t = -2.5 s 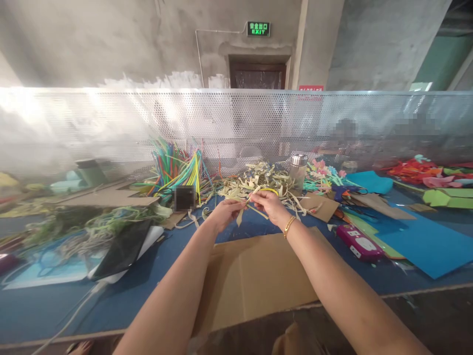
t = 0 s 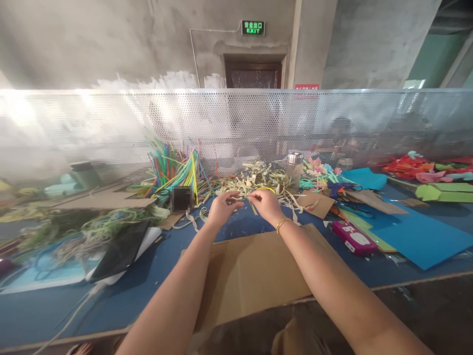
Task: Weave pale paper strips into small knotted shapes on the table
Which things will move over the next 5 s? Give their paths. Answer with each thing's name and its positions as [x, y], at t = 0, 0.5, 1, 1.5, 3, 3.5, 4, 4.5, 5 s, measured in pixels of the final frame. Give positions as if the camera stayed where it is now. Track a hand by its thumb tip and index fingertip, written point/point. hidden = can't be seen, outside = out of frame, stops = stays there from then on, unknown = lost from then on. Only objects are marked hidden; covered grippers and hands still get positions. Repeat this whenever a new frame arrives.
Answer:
left hand: [244, 203]/[241, 195] [244, 200]/[243, 195] [244, 198]/[241, 197] [244, 200]/[239, 196] [241, 198]/[238, 197] [245, 200]/[242, 195] [245, 197]/[244, 193] [246, 196]/[245, 194] [242, 194]/[241, 194]

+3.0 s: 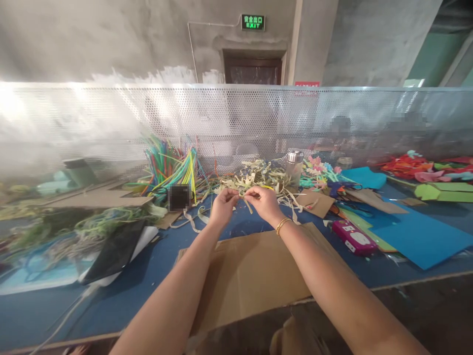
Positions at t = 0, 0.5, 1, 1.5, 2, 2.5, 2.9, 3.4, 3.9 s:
left hand: [241, 197]/[237, 195] [245, 199]/[242, 194] [244, 196]/[244, 192] [246, 195]/[245, 192] [241, 193]/[241, 193] [243, 194]/[242, 195] [246, 195]/[245, 193] stops
right hand: [245, 197]/[245, 198] [246, 196]/[245, 197] [246, 196]/[245, 196] [247, 195]/[246, 196] [243, 197]/[240, 197] [240, 202]/[241, 207] [246, 194]/[246, 195] stops

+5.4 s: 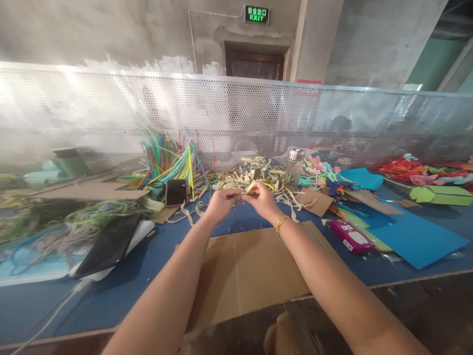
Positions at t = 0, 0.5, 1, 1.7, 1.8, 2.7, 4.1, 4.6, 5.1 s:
left hand: [244, 198]/[246, 195] [245, 195]/[242, 193] [241, 195]/[235, 193] [244, 193]/[241, 194] stops

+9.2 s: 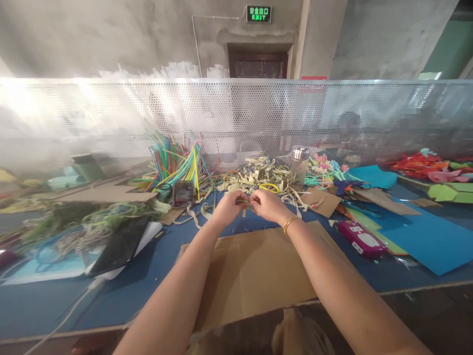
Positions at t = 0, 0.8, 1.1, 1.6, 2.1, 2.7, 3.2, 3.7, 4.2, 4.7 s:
left hand: [248, 206]/[249, 204] [254, 201]/[250, 209] [256, 205]/[250, 213] [247, 194]/[249, 198] [254, 202]/[250, 208] [256, 204]/[255, 205] [257, 206]/[255, 207] [248, 195]/[242, 190] [246, 192]/[241, 191] [252, 196]/[249, 196]
right hand: [253, 203]/[252, 205] [257, 193]/[255, 196] [261, 191]/[259, 193] [252, 191]/[254, 195] [257, 188]/[259, 195] [249, 196]/[250, 196] [245, 195]/[246, 196] [248, 194]/[250, 198] [248, 198]/[252, 204] [253, 188]/[253, 193]

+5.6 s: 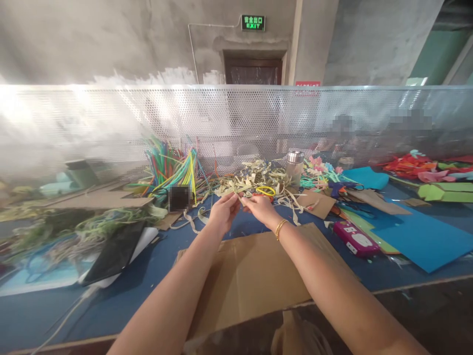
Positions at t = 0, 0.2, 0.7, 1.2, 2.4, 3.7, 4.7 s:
right hand: [243, 199]/[244, 208] [239, 200]/[240, 208] [236, 209]/[240, 217] [252, 188]/[254, 197] [245, 201]/[244, 203] [237, 206]/[240, 213] [239, 200]/[240, 208]

